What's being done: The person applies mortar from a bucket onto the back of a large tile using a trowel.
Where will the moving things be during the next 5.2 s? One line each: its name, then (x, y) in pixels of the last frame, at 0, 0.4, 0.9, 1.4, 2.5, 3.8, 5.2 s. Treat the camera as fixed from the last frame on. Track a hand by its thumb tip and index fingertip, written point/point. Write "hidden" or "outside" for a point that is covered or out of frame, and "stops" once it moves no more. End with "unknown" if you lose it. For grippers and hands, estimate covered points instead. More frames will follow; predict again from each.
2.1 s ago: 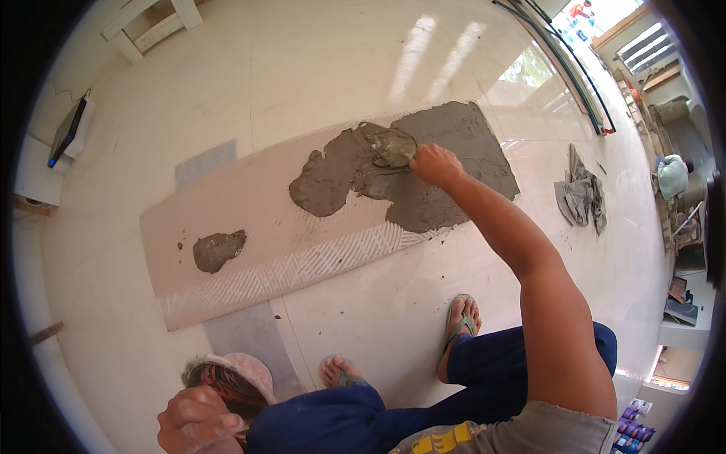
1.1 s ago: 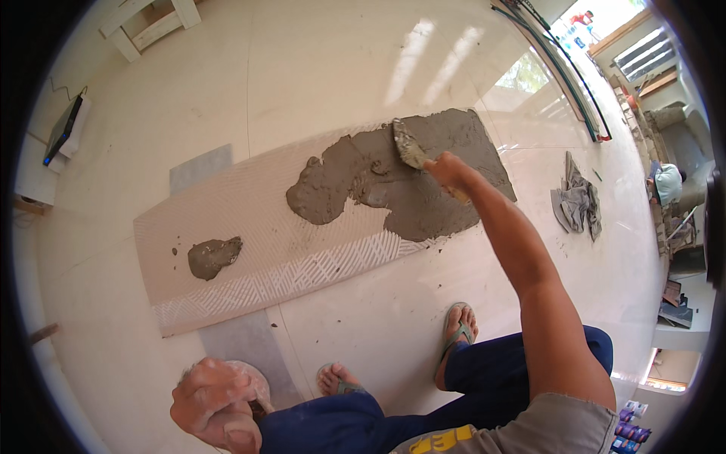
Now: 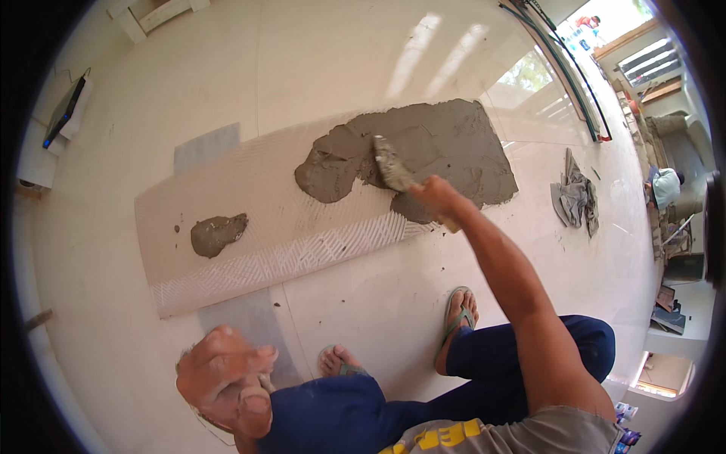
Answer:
metal trowel with wooden handle: (395, 171) (273, 231) (337, 201) (236, 196) (206, 296) (179, 274) (193, 218)
mortar-stained red bucket: (254, 367) (254, 367) (254, 367) (238, 382) outside outside outside
left hand: (272, 401)/(264, 352) (257, 431)/(239, 361) outside (263, 433)/(255, 432) outside (277, 353)/(254, 350) (278, 356)/(256, 351)
right hand: (413, 188)/(428, 199) (296, 241)/(305, 241) (362, 214)/(375, 212) (256, 199)/(269, 188) (223, 293)/(228, 285) (188, 254)/(187, 240) (207, 215)/(216, 200)

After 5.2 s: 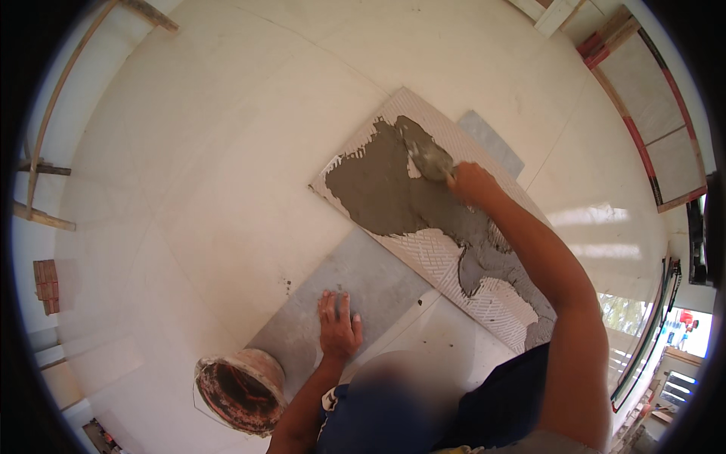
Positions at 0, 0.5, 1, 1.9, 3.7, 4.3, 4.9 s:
metal trowel with wooden handle: (432, 160) (390, 168) (417, 147) (472, 270) (456, 179) (397, 150) (412, 138)
right hand: (449, 177)/(462, 176) (411, 183)/(423, 186) (430, 166)/(442, 167) (498, 273)/(509, 263) (470, 196)/(486, 197) (413, 168)/(422, 176) (424, 158)/(437, 160)

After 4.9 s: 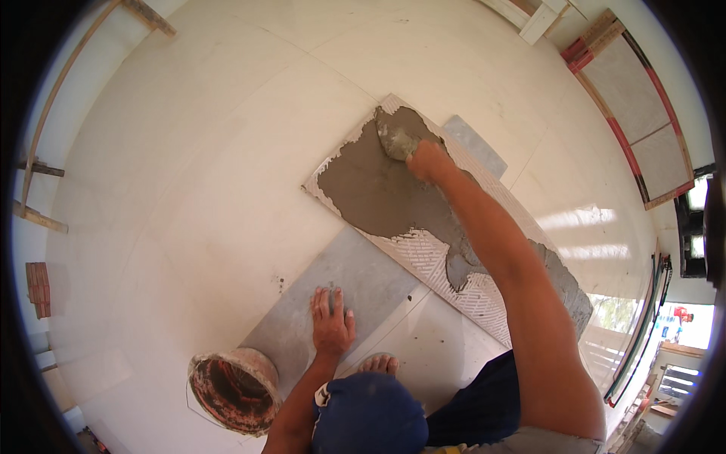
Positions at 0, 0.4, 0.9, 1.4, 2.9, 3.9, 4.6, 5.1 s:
metal trowel with wooden handle: (398, 141) (405, 174) (464, 179) (421, 189) (444, 262) (513, 244) (489, 287) (500, 327)
left hand: (349, 314)/(338, 291) (347, 313)/(335, 291) (343, 311)/(334, 290) (344, 308)/(333, 287) (342, 311)/(331, 289) (337, 307)/(328, 286) (335, 305)/(325, 285) (326, 145)/(321, 123)
right hand: (410, 159)/(422, 161) (424, 195)/(429, 194) (473, 199)/(480, 199) (433, 214)/(435, 218) (465, 272)/(476, 269) (515, 266)/(517, 270) (498, 309)/(498, 319) (507, 350)/(511, 352)

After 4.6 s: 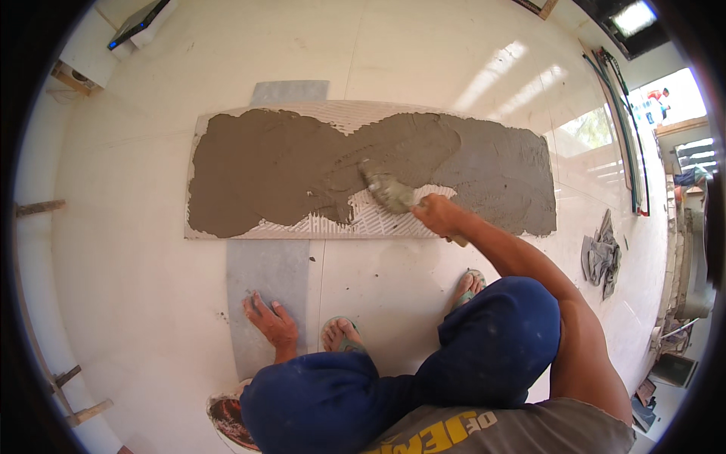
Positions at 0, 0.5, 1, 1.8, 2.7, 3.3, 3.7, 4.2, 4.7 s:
metal trowel with wooden handle: (392, 194) (440, 222) (357, 188) (465, 206) (357, 134) (376, 136) (359, 106) (373, 137) (375, 124)
left hand: (274, 303)/(256, 292) (153, 206)/(144, 195) (200, 184)/(189, 178) (184, 217)/(180, 224) (204, 210)/(199, 217) (205, 213)/(198, 216) (201, 217)/(193, 217) (203, 222)/(199, 219) (207, 220)/(202, 217)
right hand: (416, 208)/(429, 217) (464, 240)/(474, 238) (379, 209)/(385, 208) (480, 225)/(487, 231) (353, 161)/(366, 170) (405, 154)/(404, 179) (380, 117)/(392, 118) (393, 143)/(408, 147) (390, 138)/(399, 148)

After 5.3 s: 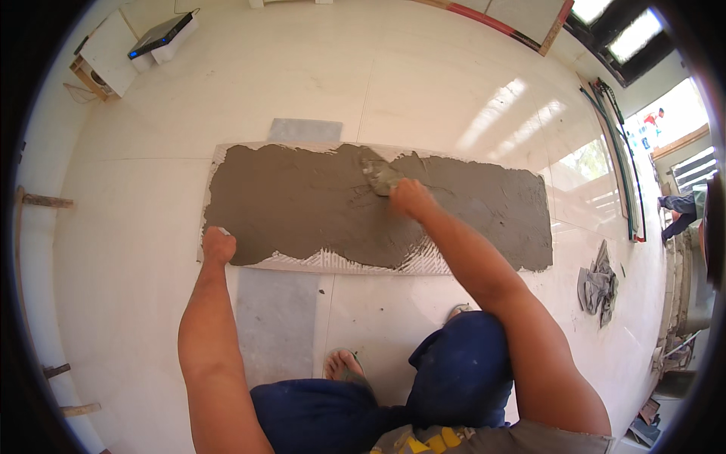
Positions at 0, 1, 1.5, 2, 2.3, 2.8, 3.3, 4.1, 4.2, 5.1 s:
metal trowel with wooden handle: (382, 177) (366, 265) (373, 253) (337, 221) (270, 214) (363, 236) (450, 248) (435, 242) (468, 243) (513, 213)
left hand: (226, 236)/(220, 231) (219, 229)/(212, 226) (207, 252)/(200, 249) (201, 258)/(195, 254) (189, 290)/(184, 287) (192, 265)/(187, 264) (187, 255)/(187, 256) (208, 243)/(201, 239) (209, 241)/(202, 237) (213, 230)/(209, 229)
right hand: (395, 189)/(399, 192) (386, 262)/(394, 256) (395, 251)/(398, 238) (361, 204)/(358, 191) (287, 203)/(286, 192) (385, 228)/(390, 216) (472, 254)/(479, 244) (442, 269)/(444, 266) (470, 271)/(475, 271) (519, 231)/(519, 239)

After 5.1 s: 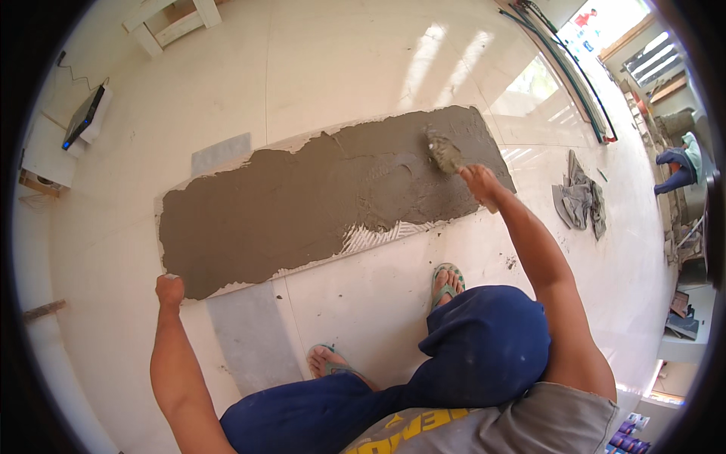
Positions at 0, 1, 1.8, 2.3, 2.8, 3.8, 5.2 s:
metal trowel with wooden handle: (446, 155) (390, 247) (400, 233) (423, 243) (422, 226) (430, 154) (279, 219)
left hand: (176, 279)/(174, 279) (179, 268)/(178, 267) (184, 260)/(181, 259) (182, 271)/(179, 268) (185, 268)/(183, 265) (174, 287)/(173, 286) (193, 250)/(189, 249)
right hand: (458, 171)/(464, 179) (416, 260)/(429, 258) (418, 249)/(430, 253) (442, 262)/(454, 268) (434, 253)/(442, 260) (438, 166)/(445, 182) (292, 220)/(313, 219)

